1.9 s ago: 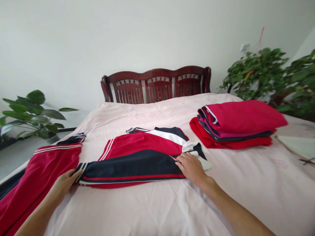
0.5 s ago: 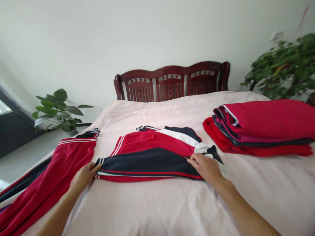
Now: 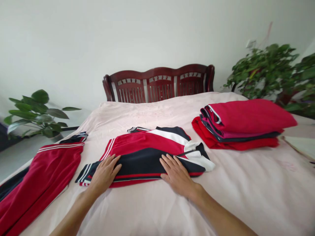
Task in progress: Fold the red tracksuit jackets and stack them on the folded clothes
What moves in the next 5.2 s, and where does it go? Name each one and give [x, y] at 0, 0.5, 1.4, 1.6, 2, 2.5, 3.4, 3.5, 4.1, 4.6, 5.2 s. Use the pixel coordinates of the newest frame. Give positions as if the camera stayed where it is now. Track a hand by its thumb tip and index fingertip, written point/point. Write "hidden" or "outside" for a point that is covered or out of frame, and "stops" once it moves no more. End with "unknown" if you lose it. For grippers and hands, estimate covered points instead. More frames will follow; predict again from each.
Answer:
right hand: [161, 173]/[159, 159] [172, 167]/[173, 156] [185, 161]/[185, 154] [186, 160]/[186, 154] stops

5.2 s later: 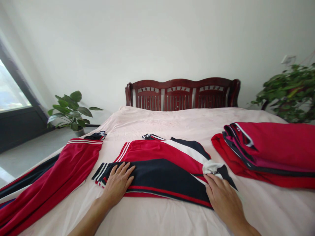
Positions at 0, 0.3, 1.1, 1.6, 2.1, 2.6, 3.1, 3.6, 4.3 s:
right hand: [209, 183]/[204, 174] [209, 183]/[204, 175] [209, 183]/[204, 175] [209, 183]/[204, 175] [209, 183]/[204, 174] [208, 183]/[204, 175] [208, 184]/[203, 175] [201, 187]/[196, 174] [188, 146]/[185, 142]

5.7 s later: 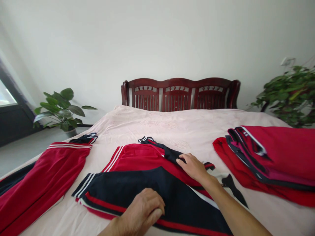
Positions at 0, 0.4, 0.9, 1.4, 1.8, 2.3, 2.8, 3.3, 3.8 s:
red, navy and white tracksuit jacket: [160, 181] [159, 180] [161, 181] [161, 183] [161, 186] stops
left hand: [162, 209]/[164, 214] [133, 151]/[136, 147] [126, 149]/[129, 147] [124, 165]/[129, 163] [134, 171]/[135, 167] [134, 184]/[141, 172] [128, 200]/[139, 201] [118, 163]/[120, 158] [111, 157]/[111, 154]
right hand: [179, 160]/[179, 159] [182, 152]/[179, 152] [186, 168]/[182, 165] [191, 171]/[185, 170] [186, 175]/[184, 174] [184, 204]/[174, 201] [172, 178]/[163, 170] [176, 178]/[168, 180] [175, 183]/[165, 184]

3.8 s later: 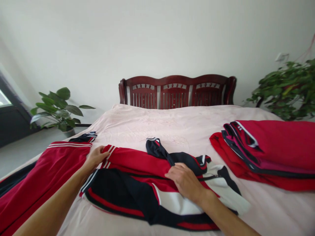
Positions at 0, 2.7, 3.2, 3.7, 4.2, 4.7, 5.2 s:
left hand: [112, 154]/[112, 151] [124, 196]/[133, 180] [109, 176]/[121, 164] [108, 158]/[104, 154] [109, 154]/[109, 152] [130, 183]/[136, 182] [129, 180]/[132, 180]
right hand: [174, 175]/[164, 177] [173, 181]/[164, 175] [172, 174]/[169, 178] [189, 159]/[189, 159] [195, 159]/[197, 161] [183, 170]/[178, 164] [167, 204]/[164, 206]

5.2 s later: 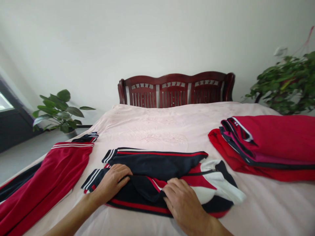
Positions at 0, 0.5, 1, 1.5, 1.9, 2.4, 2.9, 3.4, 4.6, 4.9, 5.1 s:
red, navy and white tracksuit jacket: [160, 182] [159, 181] [158, 180] [156, 179] [154, 179] [150, 185] [149, 187] [151, 186] [154, 186] stops
left hand: [130, 177]/[133, 177] [136, 163]/[137, 160] [129, 167]/[132, 156] [108, 163]/[105, 160] [113, 161]/[110, 165] [101, 180]/[98, 184] [87, 198]/[90, 189] [103, 179]/[102, 176] [126, 175]/[128, 163] stops
right hand: [166, 197]/[164, 199] [177, 164]/[174, 160] [169, 183]/[168, 166] [196, 175]/[196, 164] [211, 169]/[219, 160] [207, 156]/[206, 151] [178, 167]/[180, 167] [185, 164]/[188, 170] [174, 161]/[181, 170] [179, 171]/[182, 175] [179, 170]/[182, 173]

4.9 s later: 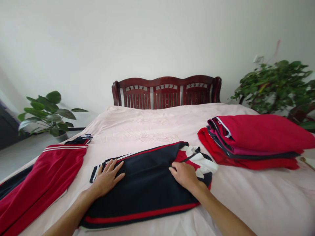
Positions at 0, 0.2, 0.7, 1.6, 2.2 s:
left hand: [122, 173]/[123, 162] [121, 173]/[122, 162] [132, 178]/[135, 178] [153, 147]/[157, 144] [154, 177]/[159, 168]
right hand: [171, 167]/[174, 170] [171, 166]/[173, 169] [167, 168]/[166, 162] [167, 169]/[166, 167] [180, 156]/[176, 153]

